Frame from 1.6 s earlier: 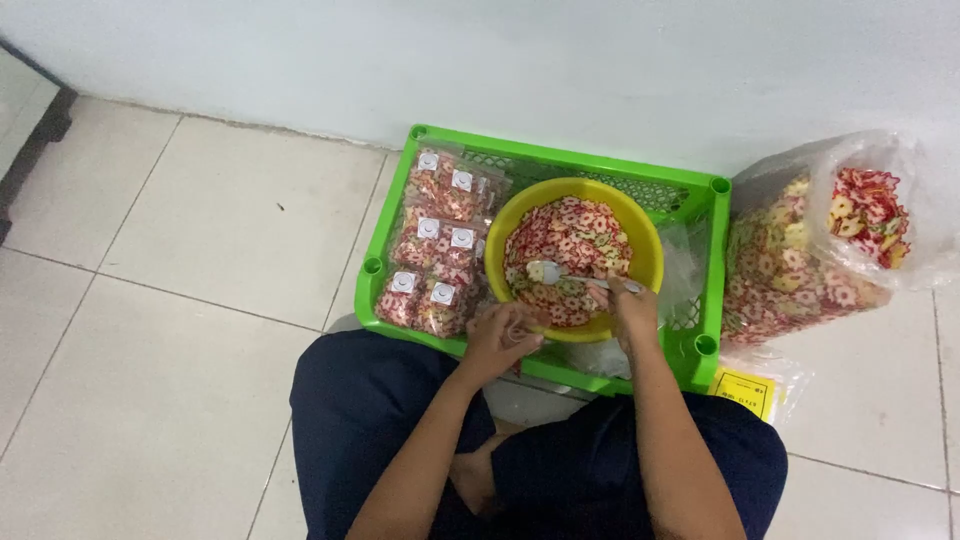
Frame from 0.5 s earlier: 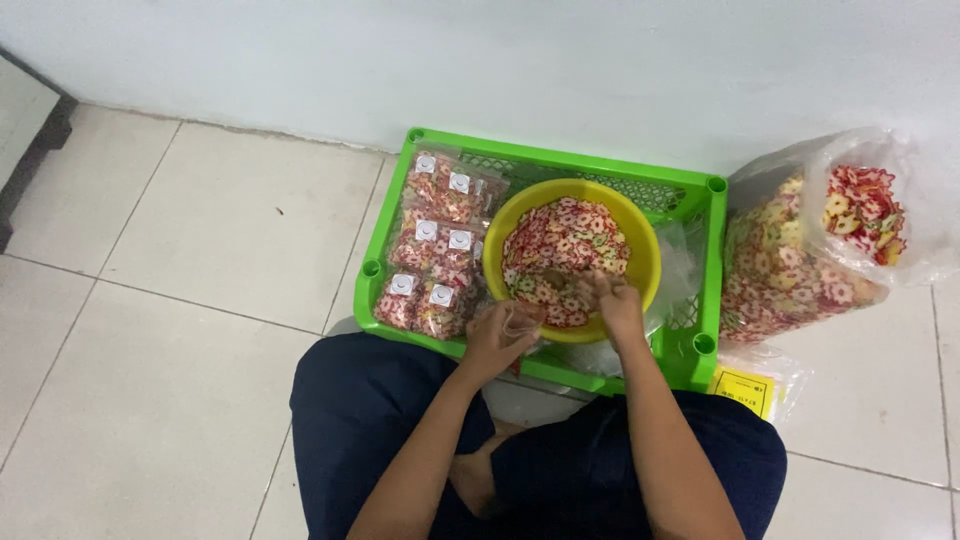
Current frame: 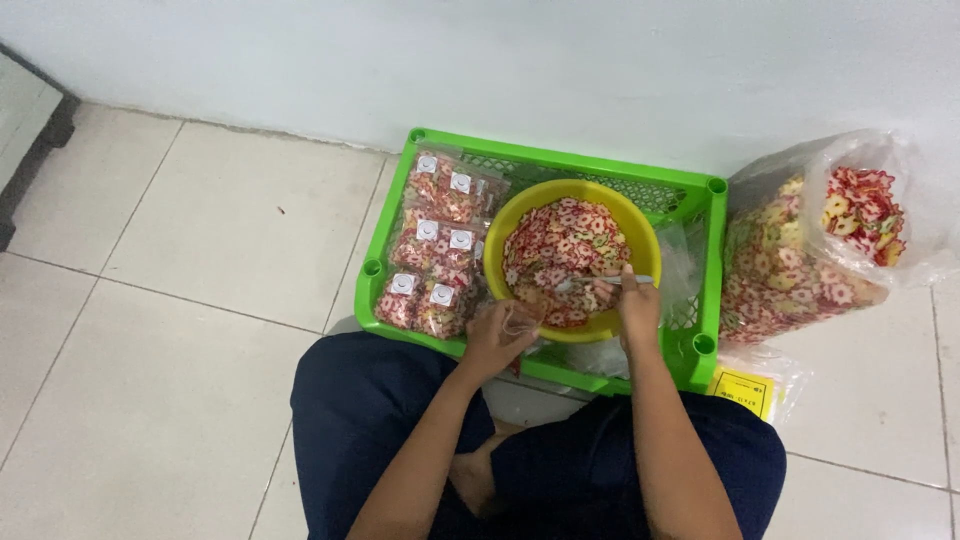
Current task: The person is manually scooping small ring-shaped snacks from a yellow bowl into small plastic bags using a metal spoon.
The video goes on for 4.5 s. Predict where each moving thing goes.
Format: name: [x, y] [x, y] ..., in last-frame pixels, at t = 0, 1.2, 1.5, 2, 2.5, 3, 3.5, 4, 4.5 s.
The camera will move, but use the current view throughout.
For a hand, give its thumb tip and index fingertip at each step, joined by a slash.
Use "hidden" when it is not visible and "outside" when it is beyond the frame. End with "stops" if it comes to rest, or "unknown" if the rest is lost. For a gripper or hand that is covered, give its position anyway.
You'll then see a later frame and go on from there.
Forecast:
metal spoon: [597, 280] [585, 281] [570, 287] [580, 298] [608, 275] [569, 288] [593, 279] [568, 307] [562, 317]
small clear plastic snack bag: [519, 328] [520, 331] [520, 328] [517, 330] [519, 331] [519, 329] [519, 329] [515, 328] [507, 305]
left hand: [536, 333]/[518, 302] [539, 337]/[522, 306] [538, 336]/[519, 304] [537, 338]/[517, 305] [539, 339]/[524, 311] [539, 342]/[523, 309] [538, 339]/[519, 304] [533, 333]/[520, 306] [519, 303]/[512, 291]
right hand: [629, 265]/[608, 274] [607, 268]/[594, 276] [602, 270]/[582, 278] [617, 281]/[596, 289] [647, 267]/[622, 271] [588, 276]/[572, 284] [637, 265]/[613, 272] [595, 295]/[574, 301] [565, 324]/[577, 321]

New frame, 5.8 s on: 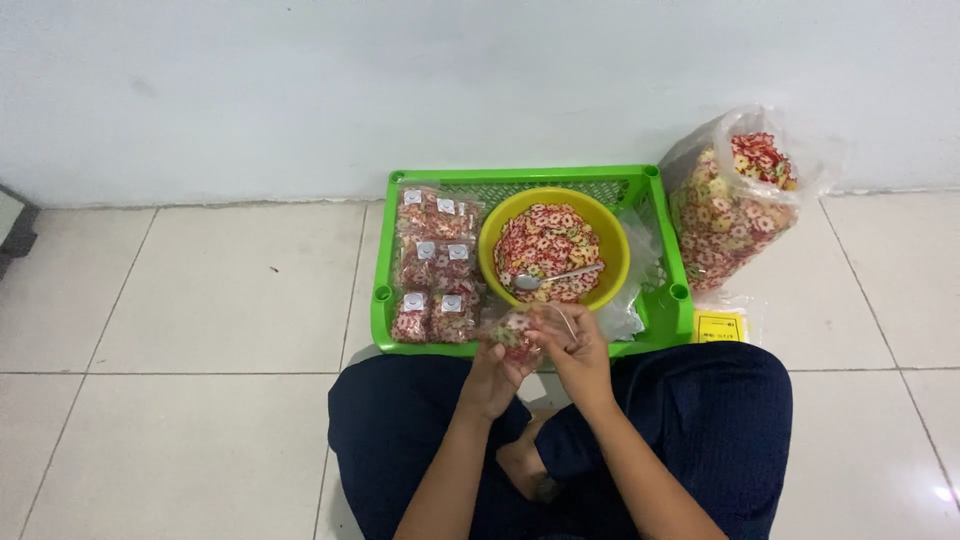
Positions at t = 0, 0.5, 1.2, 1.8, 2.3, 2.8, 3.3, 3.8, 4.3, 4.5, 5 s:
metal spoon: [557, 276] [557, 276] [557, 276] [557, 276] [557, 272] [556, 274] [554, 291] [572, 267] [563, 279] [569, 277] [577, 295]
small clear plastic snack bag: [519, 336] [516, 345] [515, 339] [543, 350] [524, 332] [522, 328] [522, 326] stops
left hand: [502, 344]/[511, 316] [507, 350]/[517, 325] [498, 339]/[510, 311] [569, 359]/[556, 321] [549, 334]/[528, 309] [541, 328]/[523, 304] [544, 328]/[522, 301] [550, 324]/[527, 299] [545, 322]/[521, 296] stops
right hand: [536, 332]/[547, 306] [534, 332]/[547, 311] [531, 338]/[523, 324] [530, 340]/[529, 326] [587, 270]/[586, 252] [572, 288]/[572, 266] [570, 287]/[569, 273] [582, 277]/[577, 269] [572, 281]/[571, 277] [584, 275]/[587, 274] [592, 292]/[593, 287]

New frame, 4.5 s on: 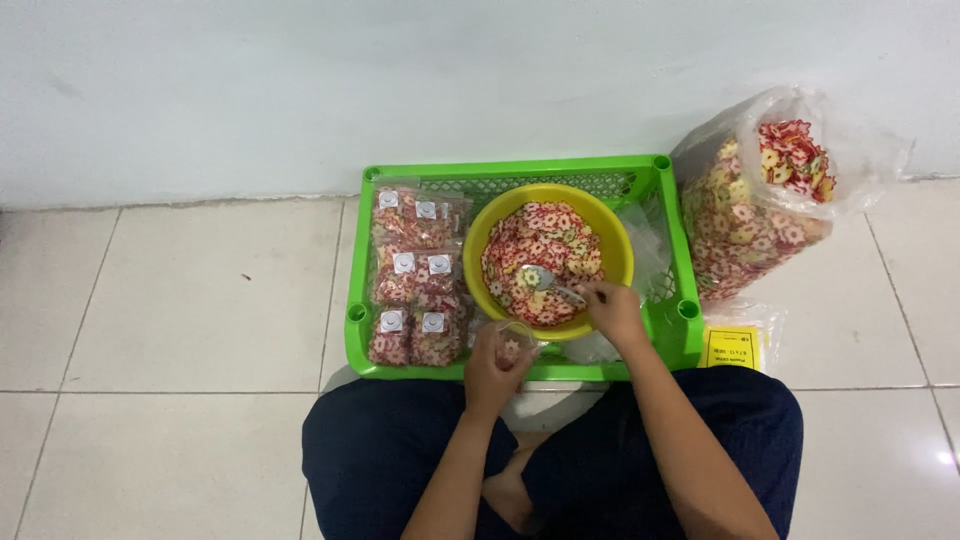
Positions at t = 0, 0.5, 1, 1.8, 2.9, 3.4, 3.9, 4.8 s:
metal spoon: [564, 289] [569, 327] [587, 267] [552, 292] [560, 282] [546, 293] [561, 310] [569, 291]
right hand: [580, 291]/[584, 288] [585, 329]/[586, 320] [607, 270]/[603, 265] [584, 280]/[569, 286] [574, 279]/[568, 278] [578, 281]/[561, 288] [596, 292]/[576, 299] [588, 282]/[577, 290]

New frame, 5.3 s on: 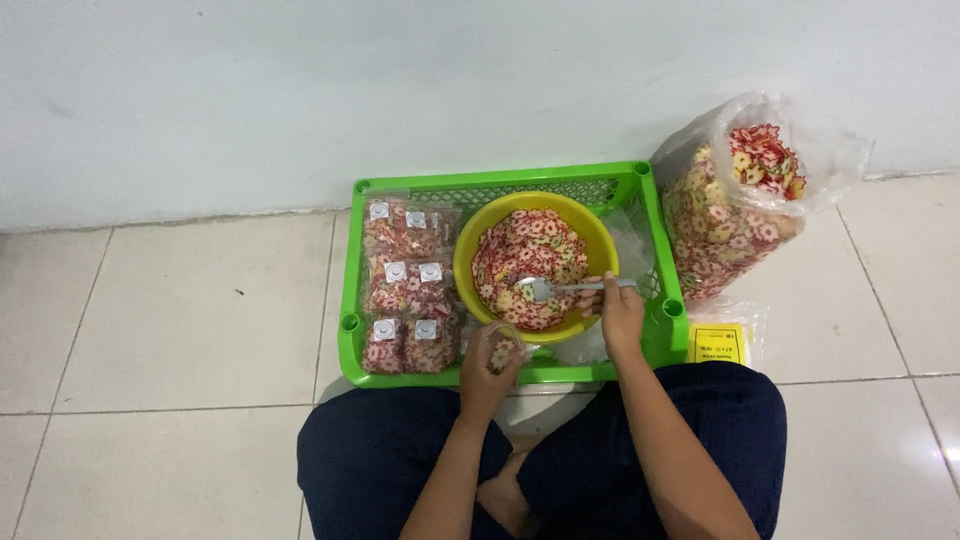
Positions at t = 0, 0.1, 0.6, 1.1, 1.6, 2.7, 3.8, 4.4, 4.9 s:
small clear plastic snack bag: [502, 351] [501, 350] [503, 350] [503, 349] [504, 348] [520, 325] [535, 377] [521, 387] [507, 371]
left hand: [522, 350]/[504, 322] [523, 351]/[503, 321] [526, 351]/[505, 324] [526, 351]/[505, 324] [526, 350]/[507, 323] [534, 344]/[514, 294] [543, 404]/[548, 339] [539, 414]/[538, 357] [522, 395]/[522, 343]
right hand: [610, 274]/[589, 282] [612, 278]/[590, 285] [609, 272]/[598, 275] [582, 285]/[568, 297] [620, 277]/[598, 284] [610, 288]/[597, 287] [575, 381]/[584, 368] [544, 409]/[532, 371] [532, 372]/[535, 355]

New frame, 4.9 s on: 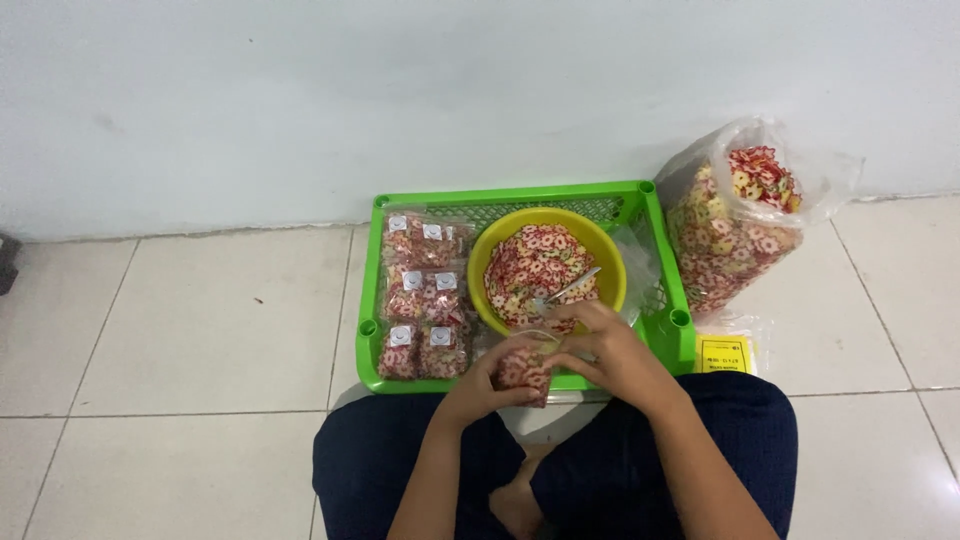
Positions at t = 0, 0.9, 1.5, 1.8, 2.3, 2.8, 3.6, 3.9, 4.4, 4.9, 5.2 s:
metal spoon: [564, 289] [556, 300] [558, 298] [553, 303] [576, 301] [583, 291] [576, 306] [589, 301] [572, 303] [572, 315] [572, 306]
small clear plastic snack bag: [523, 369] [499, 347] [494, 346] [496, 348] [498, 347] [499, 351] stops
left hand: [537, 394]/[537, 345] [515, 362]/[503, 324] [521, 355]/[495, 316] [523, 356]/[498, 320] [525, 351]/[498, 315] [524, 354]/[500, 320] [533, 355]/[511, 324] stops
right hand: [549, 368]/[552, 352] [582, 294]/[583, 280] [573, 295]/[571, 297] [580, 293]/[570, 299] [612, 294]/[600, 297] [616, 286]/[600, 294] [604, 293]/[586, 305] [628, 290]/[605, 297] [610, 298]/[589, 301] [576, 304]/[568, 314] [603, 295]/[586, 304]

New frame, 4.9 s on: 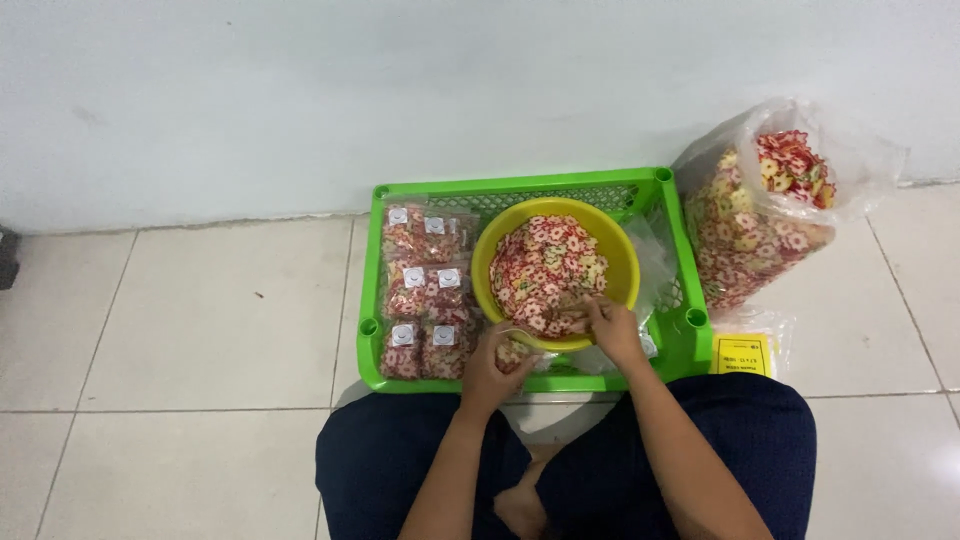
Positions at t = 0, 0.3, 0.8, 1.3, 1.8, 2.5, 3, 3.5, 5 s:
metal spoon: [582, 310] [582, 301] [560, 325] [569, 302] [574, 304] [559, 334] [587, 293] [564, 314] [564, 314]
left hand: [540, 356]/[519, 325] [537, 355]/[515, 324] [535, 354]/[510, 320] [538, 357]/[517, 327] [537, 352]/[517, 325] [538, 356]/[513, 321] [533, 356]/[513, 324] [544, 378]/[516, 322] [518, 379]/[519, 344]
right hand: [586, 299]/[578, 308] [615, 289]/[597, 298] [591, 317]/[580, 331] [579, 299]/[576, 301] [606, 295]/[590, 301] [581, 321]/[578, 342] [627, 289]/[609, 293] [548, 348]/[547, 324] [531, 381]/[518, 347]

